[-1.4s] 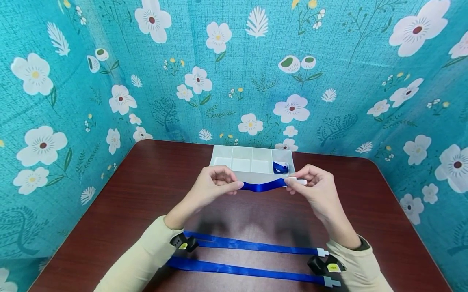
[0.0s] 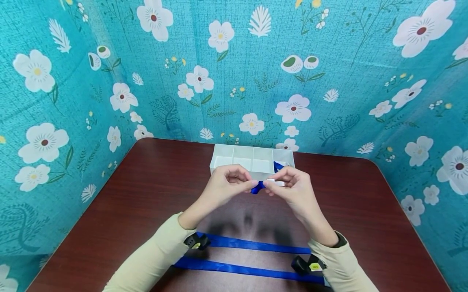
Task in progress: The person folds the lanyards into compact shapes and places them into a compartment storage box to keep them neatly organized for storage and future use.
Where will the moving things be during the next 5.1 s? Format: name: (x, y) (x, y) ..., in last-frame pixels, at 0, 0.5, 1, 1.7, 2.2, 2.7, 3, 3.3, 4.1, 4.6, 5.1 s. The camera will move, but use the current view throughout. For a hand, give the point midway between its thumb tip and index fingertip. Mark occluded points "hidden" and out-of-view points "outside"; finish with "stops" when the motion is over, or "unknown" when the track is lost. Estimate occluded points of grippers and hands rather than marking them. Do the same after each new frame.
blue lanyard with white clip: (258, 187) (258, 190) (261, 184) (260, 176) (261, 175) (260, 176) (259, 177) (262, 178) (267, 179) (268, 183) (268, 184)
right hand: (272, 182) (269, 183) (269, 181) (268, 180) (267, 179) (275, 176) (276, 175) (279, 175) (289, 176) (291, 177) (285, 181)

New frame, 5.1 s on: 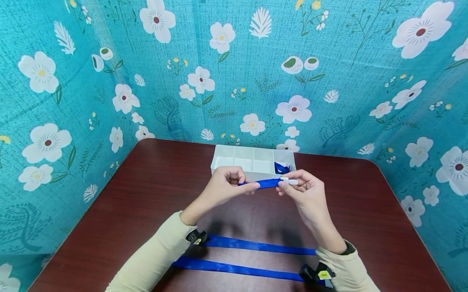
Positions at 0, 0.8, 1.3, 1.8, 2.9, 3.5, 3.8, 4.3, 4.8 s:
blue lanyard with white clip: (268, 183) (263, 181) (262, 180) (260, 179) (265, 171) stops
left hand: (253, 187) (253, 179) (253, 177) (259, 178) (264, 173) (267, 171) (267, 170) (264, 170) (262, 173)
right hand: (285, 181) (282, 182) (278, 181) (276, 181) (276, 177) (273, 177) (271, 178) (268, 176) (267, 174)

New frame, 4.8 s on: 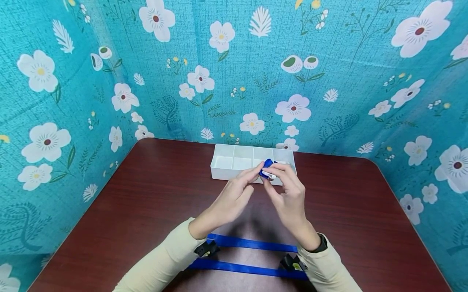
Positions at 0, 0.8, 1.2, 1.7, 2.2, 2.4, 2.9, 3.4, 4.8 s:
blue lanyard with white clip: (267, 167) (265, 177) (266, 175) (264, 170) (262, 169) (263, 169) (262, 170) (265, 171) (271, 160)
left hand: (263, 172) (268, 176) (267, 178) (264, 172) (263, 173) (263, 173) (261, 173) (237, 156) (218, 151)
right hand: (267, 173) (269, 181) (269, 177) (268, 170) (267, 167) (267, 166) (267, 166) (271, 165) (275, 154)

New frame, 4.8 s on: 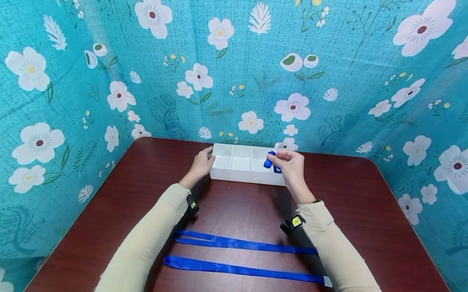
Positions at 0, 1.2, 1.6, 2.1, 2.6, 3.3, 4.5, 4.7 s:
blue lanyard with white clip: (270, 160) (262, 162) (260, 163) (257, 166) hidden hidden (261, 167) (261, 167)
right hand: (275, 154) (265, 158) (264, 159) (260, 161) (261, 160) (260, 159) (265, 155) (266, 155)

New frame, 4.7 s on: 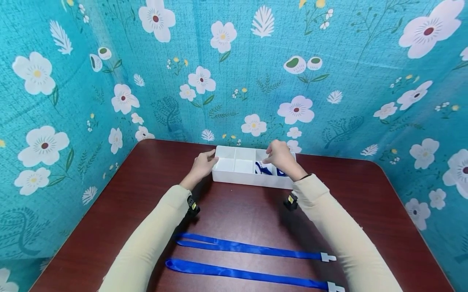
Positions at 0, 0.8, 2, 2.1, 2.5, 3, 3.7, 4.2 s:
left hand: (220, 153) (214, 157) (219, 209) (217, 215) (207, 229) (195, 236) (187, 244) (185, 241)
right hand: (268, 158) (276, 170) (298, 208) (300, 212) (311, 232) (323, 249) (323, 257) (324, 257)

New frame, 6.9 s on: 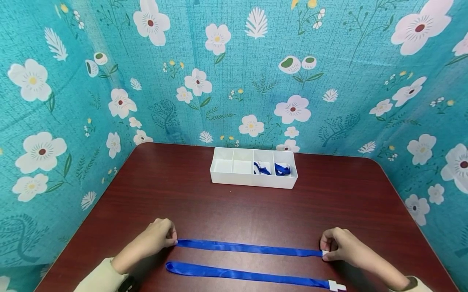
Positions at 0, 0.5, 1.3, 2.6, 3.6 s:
blue lanyard with white clip: (252, 249) (252, 247) (253, 244) (253, 235) (255, 227)
left hand: (179, 243) (179, 240) (181, 232) (184, 220) (193, 210)
right hand: (328, 256) (327, 255) (328, 251) (327, 236) (324, 222)

